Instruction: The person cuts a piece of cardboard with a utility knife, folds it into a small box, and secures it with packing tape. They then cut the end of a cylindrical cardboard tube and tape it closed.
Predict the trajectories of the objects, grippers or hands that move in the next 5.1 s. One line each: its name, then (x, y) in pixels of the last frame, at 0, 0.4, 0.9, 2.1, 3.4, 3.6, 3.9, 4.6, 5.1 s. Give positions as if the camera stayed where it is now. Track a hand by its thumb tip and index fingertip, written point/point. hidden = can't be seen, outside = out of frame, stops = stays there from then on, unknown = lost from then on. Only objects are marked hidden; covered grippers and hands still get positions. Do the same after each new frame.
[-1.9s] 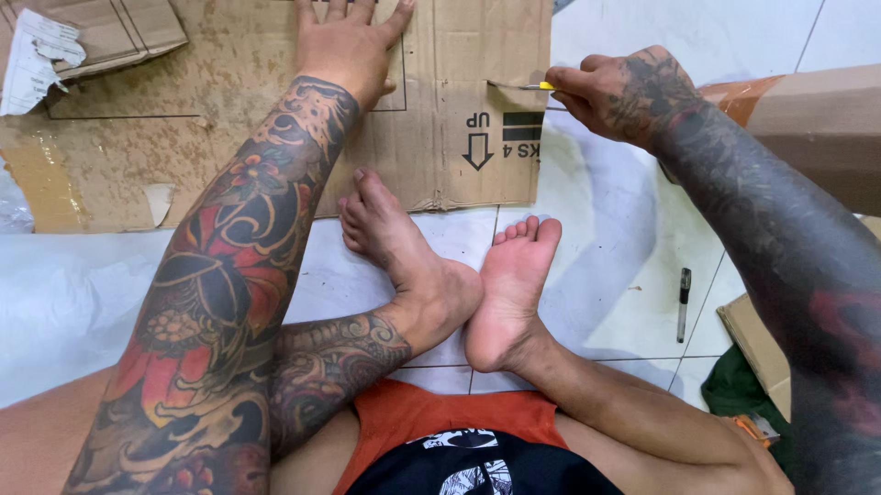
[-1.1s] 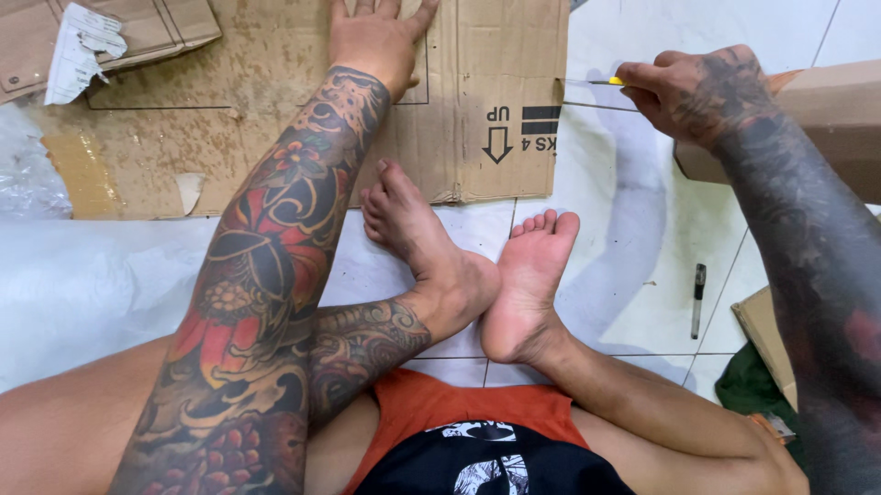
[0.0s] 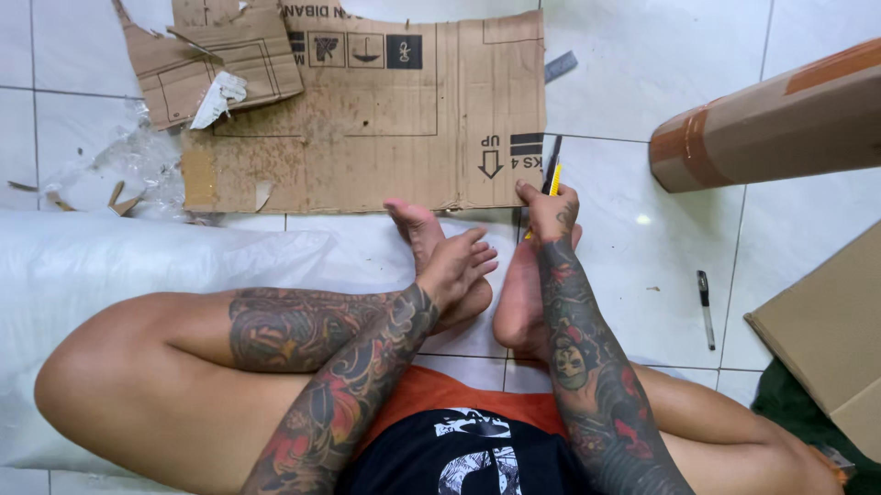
large printed cardboard sheet: (365, 117) (379, 97) (364, 110) (355, 99) (333, 156) (319, 140) (352, 165) (342, 166) (338, 174)
yellow utility knife: (552, 179) (562, 151) (504, 250) (473, 229) (584, 265) (556, 301) (554, 304) (544, 281) (542, 281)
left hand: (484, 216)/(484, 220) (435, 164)/(444, 165) (462, 165)/(463, 178) (433, 156)/(440, 165) (484, 202)/(476, 206) (489, 218)/(477, 209) (502, 231)/(506, 194) (503, 241)/(512, 210) (511, 232)/(513, 208)
right hand: (525, 173)/(546, 180) (539, 150)/(546, 166) (496, 258)/(508, 228) (490, 231)/(506, 213) (563, 274)/(582, 254) (540, 316)/(563, 285) (544, 318)/(559, 298) (537, 304)/(562, 276) (535, 303)/(556, 274)

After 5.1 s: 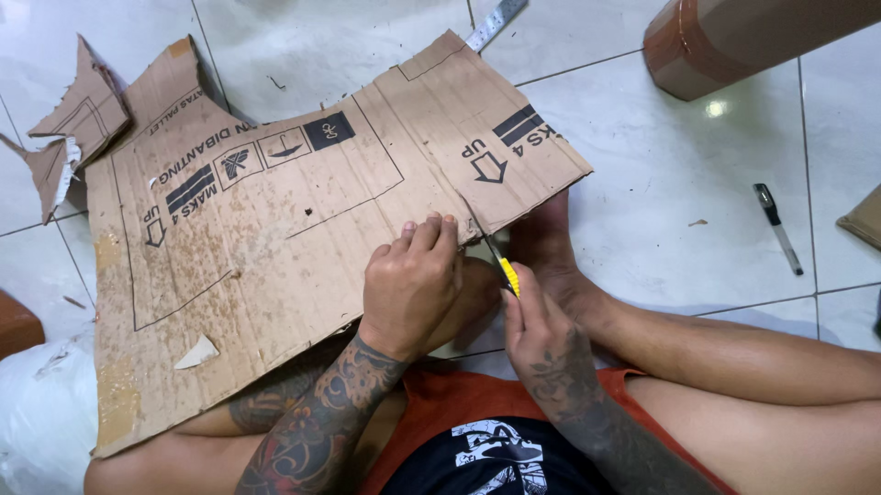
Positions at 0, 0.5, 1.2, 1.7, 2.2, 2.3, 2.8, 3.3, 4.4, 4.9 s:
large printed cardboard sheet: (303, 220) (298, 220) (290, 218) (300, 221) (312, 227) (319, 225) (322, 220) (320, 221) (312, 217) (315, 225)
yellow utility knife: (507, 272) (533, 263) (521, 284) (524, 279) (528, 277) (523, 284) (528, 281) (527, 275) hidden hidden
left hand: (454, 238)/(448, 212) (481, 268)/(458, 231) (460, 252)/(459, 209) (462, 245)/(463, 211) (479, 269)/(474, 222) (475, 249)/(475, 222) (487, 273)/(485, 228) (495, 271)/(485, 232) (493, 267)/(494, 215) (492, 268)/(495, 216)
right hand: (508, 296)/(519, 261) (525, 287)/(534, 257) (523, 300)/(538, 266) (518, 298)/(531, 263) (527, 300)/(539, 268) (527, 305)/(542, 272) (516, 291)/(529, 252) (516, 280)/(530, 245) (494, 257)/(507, 222) (502, 259)/(512, 224)

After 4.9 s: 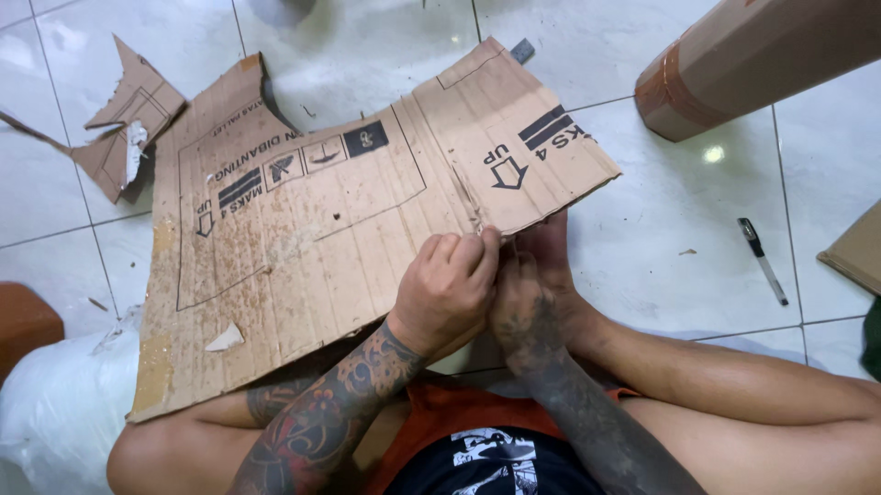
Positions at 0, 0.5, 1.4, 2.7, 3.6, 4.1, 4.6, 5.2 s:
large printed cardboard sheet: (335, 223) (338, 225) (319, 226) (305, 263) (279, 286) (282, 285) (282, 289) (275, 285)
yellow utility knife: hidden hidden hidden (475, 283) (461, 331) (486, 322) (437, 317) (438, 310)
left hand: (489, 271)/(493, 224) (494, 266)/(497, 237) (494, 274)/(497, 241) (321, 378)/(319, 371) (344, 336)/(341, 321) (345, 330)/(344, 320) (349, 336)/(348, 325) (336, 328)/(337, 318)
right hand: (500, 270)/(510, 239) (505, 266)/(513, 235) (485, 271)/(489, 248) (452, 255)/(457, 256) (466, 338)/(452, 314) (490, 334)/(482, 311) (444, 329)/(432, 304) (442, 322)/(430, 298)

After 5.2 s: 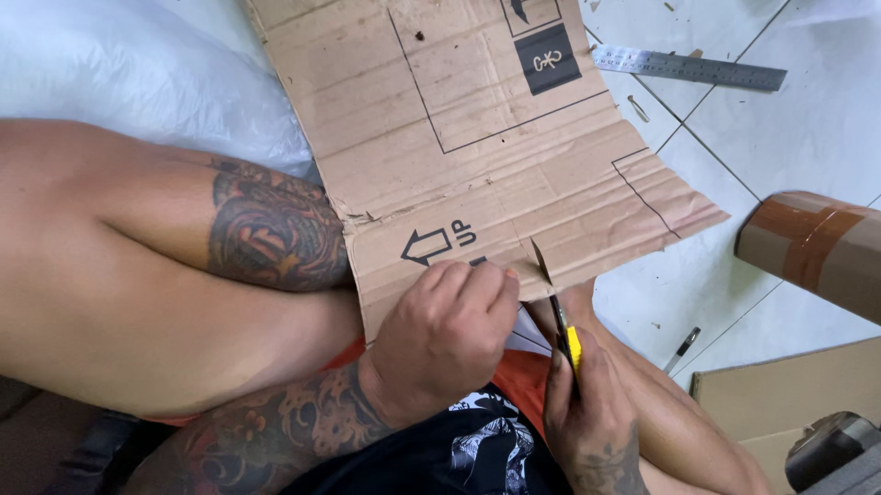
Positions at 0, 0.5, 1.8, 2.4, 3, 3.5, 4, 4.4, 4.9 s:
large printed cardboard sheet: (447, 110) (452, 120) (462, 111) (447, 119) (449, 116) (448, 109) (480, 118) (623, 161) (755, 261)
yellow utility knife: (569, 344) (566, 340) (585, 353) (585, 368) (584, 363) (568, 340) (557, 282) (529, 264) (571, 297)
left hand: (505, 305)/(506, 282) (509, 304)/(513, 275) (495, 291)/(493, 247) (489, 297)/(490, 253) (489, 297)/(493, 247) (492, 302)/(493, 251) (492, 276)/(501, 247) (511, 288)/(537, 259) (568, 345)/(598, 323)
right hand: (557, 353)/(575, 326) (553, 342)/(567, 312) (570, 363)/(588, 333) (575, 381)/(591, 351) (575, 375)/(591, 347) (552, 353)/(574, 323) (558, 332)/(573, 287) (535, 314)/(545, 291) (559, 332)/(582, 311)

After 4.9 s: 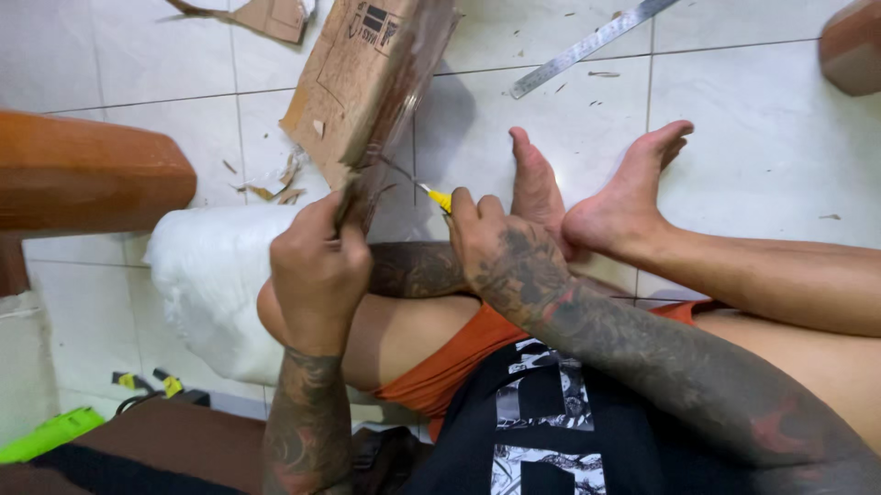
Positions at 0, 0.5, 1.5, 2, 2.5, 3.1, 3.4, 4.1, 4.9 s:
large printed cardboard sheet: (365, 83) (252, 85) stops
yellow utility knife: (438, 198) (445, 182) (617, 190) (685, 162) (734, 42) hidden hidden hidden outside
small cardboard square with red fragile tape: (355, 193) (346, 222) (401, 172) outside (527, 0) stops
left hand: (349, 213)/(348, 189) (318, 178)/(304, 190) (354, 98)/(371, 101) outside outside (767, 148)/(813, 157) (773, 156)/(808, 184) (767, 231)/(844, 239) (577, 34)/(571, 14)
right hand: (466, 227)/(479, 201) (457, 211)/(479, 192) (579, 156)/(605, 163) (664, 136)/(645, 178) (714, 128)/(663, 135) (793, 165)/(723, 169) (850, 209)/(760, 143) (832, 240)/(728, 231) outside

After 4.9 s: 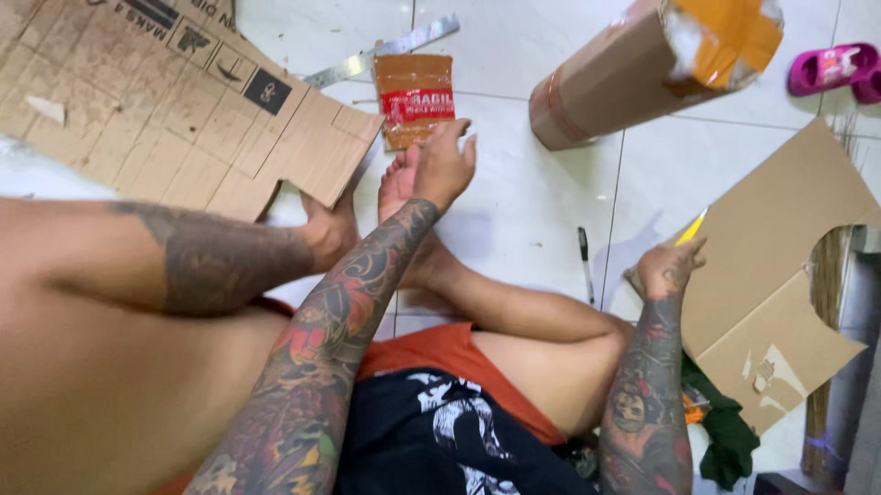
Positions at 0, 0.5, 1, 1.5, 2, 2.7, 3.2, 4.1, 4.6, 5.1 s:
small cardboard square with red fragile tape: (416, 100) (416, 100) (416, 100) (416, 100) (416, 100) (416, 100) (447, 110) (569, 203) (610, 222) (609, 218)
taped cardboard tube: (647, 71) (629, 138) (601, 159) (649, 154) (658, 239) (631, 245) (585, 245) (687, 359) stops
left hand: (475, 131)/(470, 115) (526, 127)/(520, 174) (538, 101)/(559, 143) (581, 192)/(579, 61) (557, 264)/(571, 156) (442, 90)/(443, 54) (448, 124)/(403, 105) (544, 167)/(540, 106) (584, 199)/(572, 155) (596, 202)/(575, 170)
right hand: (654, 235)/(700, 225) (669, 208)/(648, 214) (692, 167)/(631, 158) (604, 230)/(650, 155) (543, 229)/(604, 159) (537, 267)/(598, 202) (566, 294)/(658, 248) (637, 264)/(681, 223) (591, 285)/(640, 230) (618, 265)/(644, 226)

